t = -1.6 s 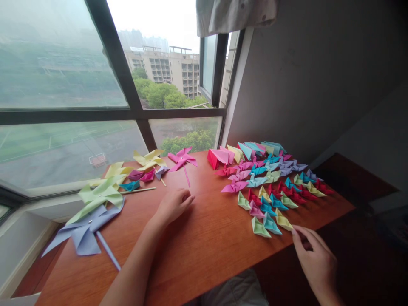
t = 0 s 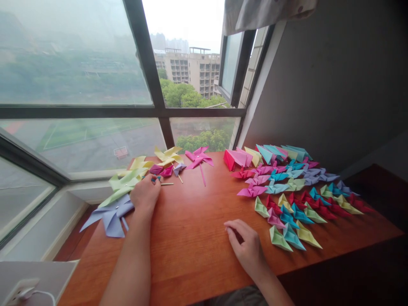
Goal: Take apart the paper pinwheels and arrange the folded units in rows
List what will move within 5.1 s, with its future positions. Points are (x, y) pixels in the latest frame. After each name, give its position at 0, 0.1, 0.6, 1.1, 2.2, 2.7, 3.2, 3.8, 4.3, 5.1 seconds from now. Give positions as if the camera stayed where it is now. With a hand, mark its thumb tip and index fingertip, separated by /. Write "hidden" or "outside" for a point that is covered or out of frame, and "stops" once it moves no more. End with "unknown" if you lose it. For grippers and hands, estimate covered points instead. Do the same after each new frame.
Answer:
blue paper boat: (156, 178) (157, 177) (207, 178) (236, 216) (236, 218) (232, 213) (274, 224) (334, 235) (324, 230) (325, 232)
left hand: (159, 180)/(157, 180) (158, 178)/(156, 178) (203, 185)/(205, 185) (227, 217)/(233, 217) (228, 220)/(232, 217) (221, 207)/(223, 211) (223, 201)/(223, 206) (224, 203)/(224, 207) (224, 204)/(224, 208) (209, 191)/(211, 193)
right hand: (230, 230)/(223, 229) (230, 229)/(223, 228) (232, 225)/(226, 224) (244, 213)/(230, 209) (242, 213)/(236, 211) (241, 216)/(236, 214) (288, 239)/(283, 233) (345, 248)/(343, 245) (331, 242)/(331, 239) unknown

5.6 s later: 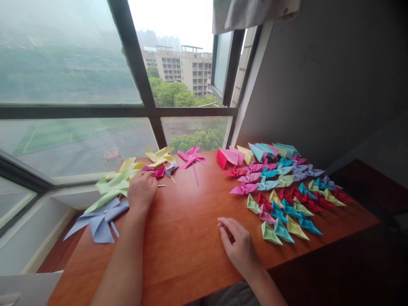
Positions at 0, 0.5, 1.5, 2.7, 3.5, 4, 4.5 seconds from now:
magenta paper boat: (159, 173) (159, 173) (159, 174) (198, 182) (226, 212) (233, 216) (341, 222)
left hand: (153, 177)/(156, 173) (156, 179)/(155, 177) (155, 179)/(156, 176) (186, 180)/(189, 181) (213, 204)/(218, 209) (210, 201)/(218, 195) (210, 200)/(216, 198)
right hand: (224, 229)/(216, 221) (226, 226)/(218, 223) (226, 227)/(219, 226) (227, 226)/(220, 224) (237, 220)/(233, 218) (247, 227)/(244, 226) (363, 239)/(363, 236)

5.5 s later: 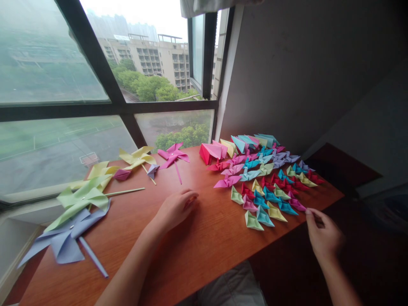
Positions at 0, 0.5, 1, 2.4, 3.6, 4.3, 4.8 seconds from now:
lavender paper boat: (152, 171) (152, 171) (152, 171) (152, 171) (162, 169) (192, 197) (201, 204)
left hand: (195, 201)/(199, 200) (195, 201)/(199, 200) (188, 196)/(192, 194) (157, 181)/(158, 177) (168, 171)/(170, 164) (194, 195)/(198, 190) (199, 199)/(201, 199)
right hand: (308, 212)/(308, 210) (309, 212)/(310, 210) (274, 216)/(269, 209) (208, 228)/(201, 229) (207, 228)/(199, 229) (211, 213)/(209, 206) (214, 210)/(210, 209)

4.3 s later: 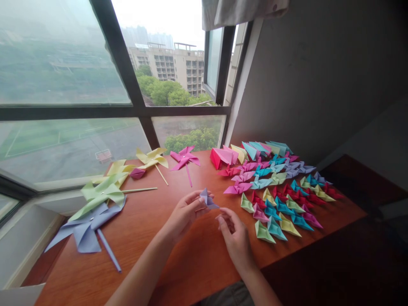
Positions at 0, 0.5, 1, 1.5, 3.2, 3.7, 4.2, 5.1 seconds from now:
lavender paper boat: (208, 201) (214, 208) (212, 210) (211, 211) (329, 213) (322, 212) stops
left hand: (206, 198)/(210, 194) (211, 203)/(212, 203) (209, 203)/(208, 205) (207, 203)/(208, 206) (201, 203)/(203, 201) (201, 204)/(204, 202) (202, 204)/(204, 203) (141, 176)/(136, 169)
right hand: (221, 219)/(219, 211) (225, 215)/(220, 214) (224, 216)/(220, 217) (224, 219)/(220, 221) (345, 227)/(343, 224) (336, 226)/(335, 223) (342, 225)/(340, 216) (213, 229)/(206, 226)

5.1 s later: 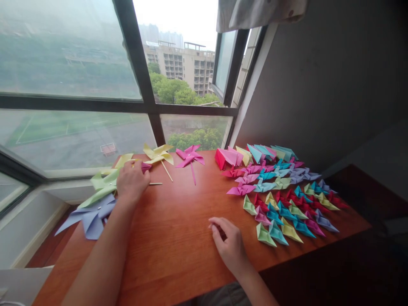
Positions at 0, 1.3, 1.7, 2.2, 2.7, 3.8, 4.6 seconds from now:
magenta paper boat: (145, 167) (183, 176) (220, 205) (221, 211) (222, 209) (222, 212) (222, 213)
left hand: (147, 171)/(144, 163) (187, 179)/(185, 174) (220, 203)/(220, 201) (217, 204)/(218, 203) (218, 203)/(222, 202) (220, 212)/(226, 214) (221, 213)/(228, 215)
right hand: (215, 227)/(209, 224) (219, 224)/(212, 221) (226, 218)/(225, 208) (229, 219)/(225, 216) stops

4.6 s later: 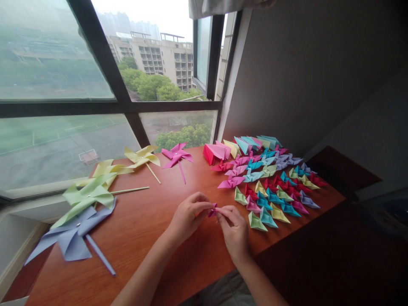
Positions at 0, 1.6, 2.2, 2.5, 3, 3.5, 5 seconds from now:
magenta paper boat: (212, 210) (323, 198) (317, 197) stops
left hand: (211, 209)/(219, 210) (201, 199)/(201, 193) (201, 199)/(202, 194) (202, 199)/(203, 194) (203, 200)/(203, 195) (203, 200)/(203, 196) (202, 201)/(204, 199)
right hand: (219, 212)/(214, 211) (335, 205)/(334, 202) (327, 203)/(326, 201) unknown

